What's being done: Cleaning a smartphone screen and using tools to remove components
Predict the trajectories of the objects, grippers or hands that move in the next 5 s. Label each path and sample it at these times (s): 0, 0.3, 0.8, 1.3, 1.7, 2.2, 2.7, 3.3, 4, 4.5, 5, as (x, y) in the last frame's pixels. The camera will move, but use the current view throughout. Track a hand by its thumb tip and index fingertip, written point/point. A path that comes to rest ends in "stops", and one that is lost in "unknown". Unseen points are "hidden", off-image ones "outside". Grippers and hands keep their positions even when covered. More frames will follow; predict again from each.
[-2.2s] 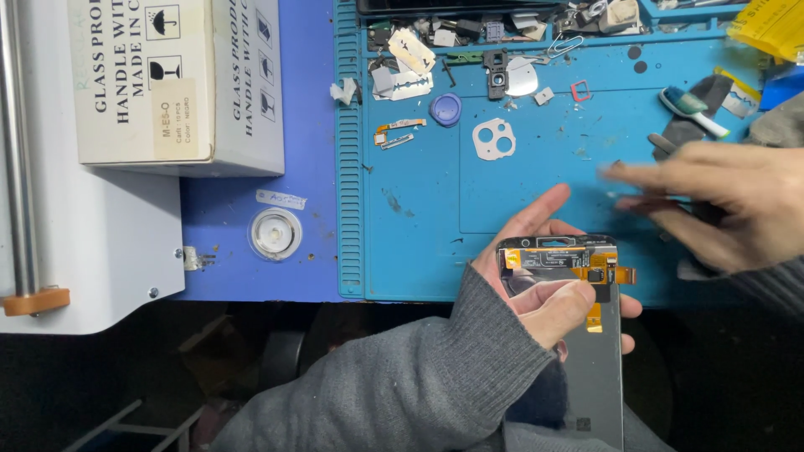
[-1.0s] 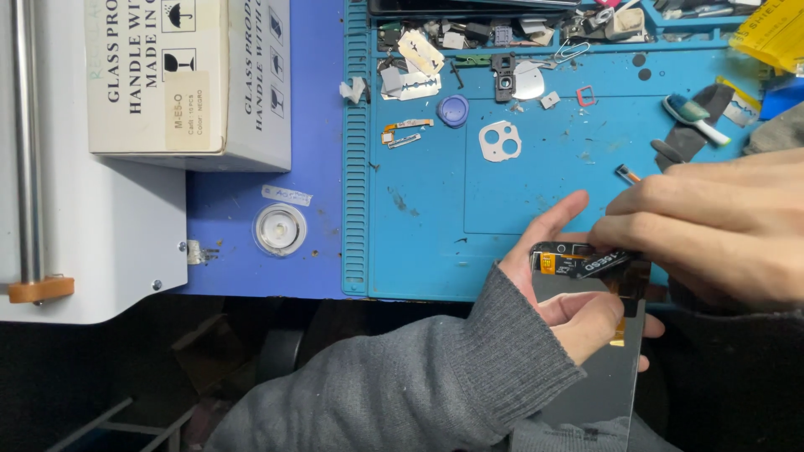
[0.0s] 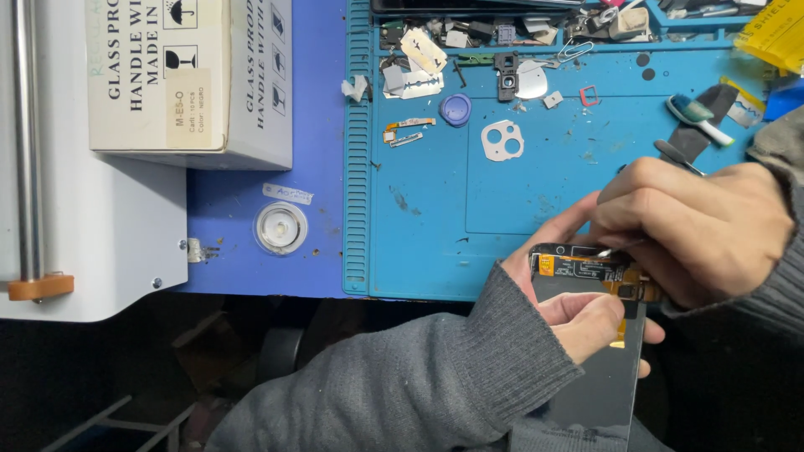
black ESD tweezers: (622, 247) (678, 189) (650, 234) (612, 251) (616, 244) (624, 250) (624, 252) (623, 249) (623, 247) (606, 246) (605, 245)
left hand: (621, 297)/(598, 197) (622, 298)/(602, 193) (619, 292)/(601, 201) (620, 295)/(582, 267) (621, 298)/(589, 261) (616, 297)/(591, 269) (613, 295)/(602, 256) (616, 297)/(598, 260) (613, 296)/(579, 259) (619, 298)/(616, 265) (616, 300)/(596, 247)
right hand: (629, 229)/(602, 222) (642, 184)/(632, 199) (644, 231)/(609, 225) (633, 224)/(596, 224) (632, 220)/(589, 224) (632, 241)/(592, 229) (631, 225)/(591, 227) (635, 233)/(593, 230) (624, 219)/(585, 225) (622, 222)/(578, 229) (619, 230)/(576, 227)

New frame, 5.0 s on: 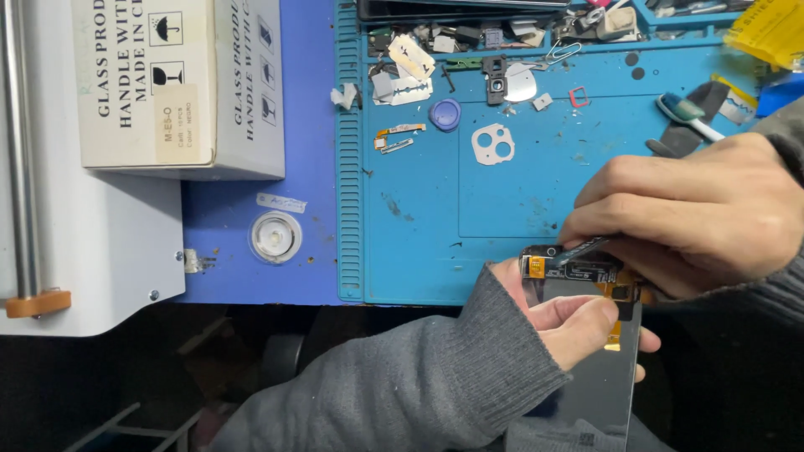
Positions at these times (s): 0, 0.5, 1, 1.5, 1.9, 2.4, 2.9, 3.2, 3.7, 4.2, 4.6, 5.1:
black ESD tweezers: (599, 244) (600, 242) (596, 243) (588, 246) (624, 251) (619, 247) (641, 238) (663, 228) (654, 219) (645, 215) (663, 215) (744, 205)
small gold square component: hidden hidden hidden hidden hidden hidden hidden (596, 247) (582, 232) (568, 230) (592, 224) (666, 235)
left hand: (613, 298)/(594, 245) (616, 296)/(601, 254) (621, 299)/(597, 235) (620, 301)/(607, 251) (621, 298)/(617, 263) (622, 300)/(602, 235) (623, 301)/(600, 238) (625, 300)/(602, 238) (624, 300)/(608, 248) (625, 299)/(608, 242) (621, 299)/(614, 253) (608, 276)/(640, 240)
right hand: (613, 229)/(570, 226) (613, 222)/(572, 224) (609, 221)/(570, 225) (605, 226)/(566, 228) (614, 223)/(579, 229) (617, 224)/(576, 224) (610, 227)/(575, 228) (600, 225)/(584, 237) (595, 235)/(588, 238) (581, 227)/(585, 236) (604, 228)/(612, 246) (719, 159)/(660, 185)

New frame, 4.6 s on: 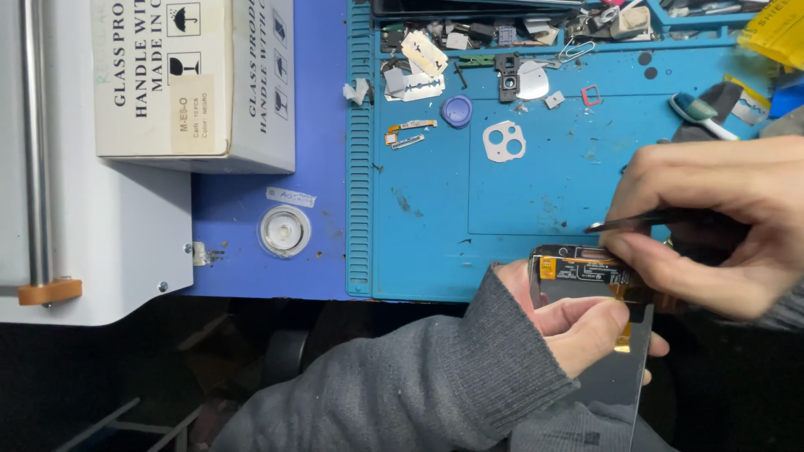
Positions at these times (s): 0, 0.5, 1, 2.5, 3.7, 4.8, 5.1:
black ESD tweezers: (666, 217) (750, 207) (705, 229) (708, 235) (705, 235) (703, 238) (690, 240)
small gold square component: (594, 226) (670, 238) hidden hidden hidden hidden hidden
left hand: (623, 302)/(617, 255) (610, 279)/(643, 242) (615, 279)/(626, 273) (616, 292)/(611, 232) (617, 290)/(623, 239) (619, 291)/(630, 253) (616, 293)/(621, 243)
right hand: (606, 230)/(614, 249) (725, 161)/(664, 186) (644, 214)/(657, 228) (635, 223)/(635, 266) (631, 226)/(636, 270) (633, 230)/(627, 242) (630, 226)/(628, 267)

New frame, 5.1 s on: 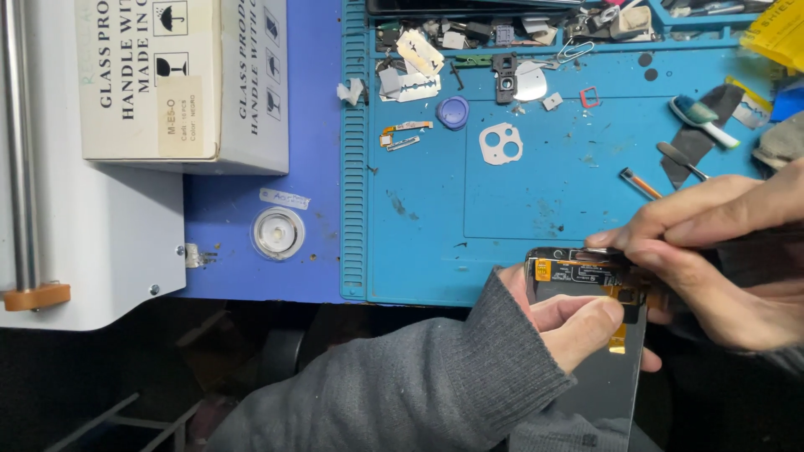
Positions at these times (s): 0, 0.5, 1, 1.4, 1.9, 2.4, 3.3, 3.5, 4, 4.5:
smartphone screen with orange flex cables: (580, 359) (582, 357) (584, 358) (583, 360) (583, 362) (566, 359) (514, 395) (533, 374) (559, 330) (509, 327)
black ESD tweezers: (697, 249) (696, 246) (706, 250) (698, 246) (713, 254) (774, 234) (756, 274) (800, 255) hidden hidden
metal-handled scraper blade: (693, 168) (693, 168) (693, 168) (693, 168) (693, 168) (693, 168) (693, 168) (693, 168) outside hidden
left hand: (623, 301)/(628, 250) (621, 301)/(618, 249) (621, 299)/(625, 247) (623, 301)/(628, 256) (624, 303)/(637, 256) (600, 291)/(623, 280) (599, 327)/(586, 261) (588, 345)/(590, 258) (555, 407)/(549, 302) (499, 388)/(489, 288)
right hand: (637, 233)/(633, 274) (630, 231)/(620, 261) (643, 232)/(633, 248) (627, 228)/(621, 262) (649, 231)/(636, 246) (761, 223)/(757, 232) (785, 301)/(796, 301) (785, 278)/(789, 258) outside outside

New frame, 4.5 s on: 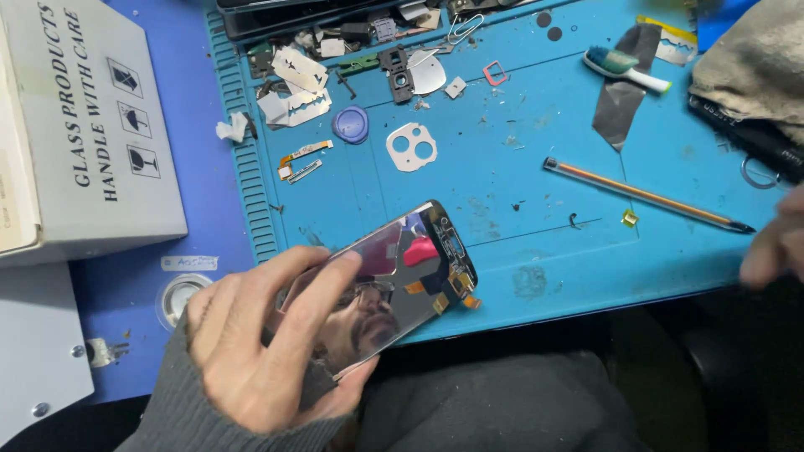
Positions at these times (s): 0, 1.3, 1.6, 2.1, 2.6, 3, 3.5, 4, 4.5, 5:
smartphone screen with orange flex cables: (371, 293) (454, 212) (434, 214) (427, 230) (433, 221) (432, 226) stops
metal-handled scraper blade: hidden (790, 267) (724, 238) (650, 261) (649, 298) (635, 303) (637, 311) stops
left hand: (371, 355)/(350, 260) (427, 325)/(418, 238) (540, 280)/(548, 214) (502, 258)/(524, 217) (511, 235)/(519, 220) (515, 242)/(521, 224) (512, 248)/(525, 225) (517, 248)/(521, 234) (514, 256)/(523, 240) (514, 254)/(520, 236)
right hand: (776, 212)/(733, 212) (766, 307)/(738, 250) (673, 253)/(696, 255) (597, 251)/(610, 274) (631, 303)/(598, 268) (607, 288)/(577, 252) (607, 293)/(576, 255) (612, 298)/(581, 263) (608, 299)/(575, 264) (608, 290)/(577, 261)

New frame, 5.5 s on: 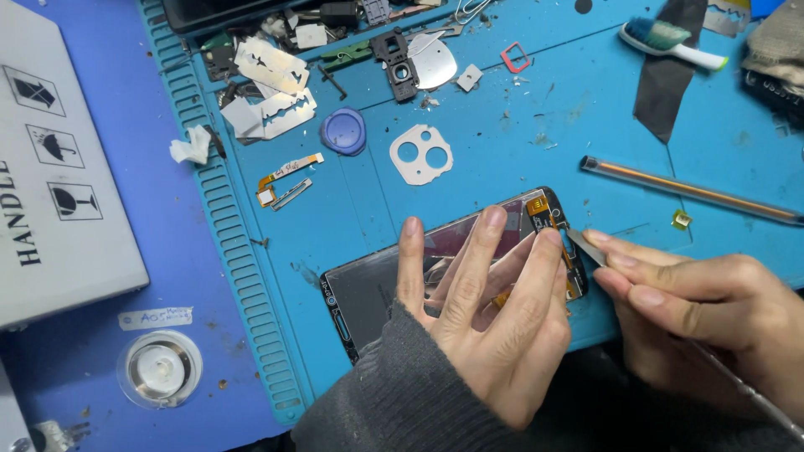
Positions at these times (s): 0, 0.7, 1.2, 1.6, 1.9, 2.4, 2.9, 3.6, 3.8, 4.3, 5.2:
metal-handled scraper blade: (697, 348) (694, 336) (693, 341) (688, 339) (688, 341) (688, 334) (695, 317) (685, 319) (693, 311) (702, 285) (694, 305)
left hand: (561, 305)/(561, 274) (551, 302)/(557, 267) (556, 298)/(555, 272) (553, 299)/(554, 263) (546, 301)/(552, 266) (550, 297)/(553, 267) (546, 299)/(556, 269) (552, 295)/(555, 272) (552, 297)/(551, 275) (544, 300)/(550, 269) (550, 288)/(547, 267)
right hand: (633, 303)/(592, 274) (616, 298)/(594, 268) (616, 302)/(594, 271) (617, 291)/(588, 245) (626, 297)/(580, 266) (625, 297)/(593, 261) (611, 270)/(624, 258) (606, 277)/(589, 255) (608, 256)/(605, 259) (607, 224)/(615, 247) (601, 249)/(590, 238)

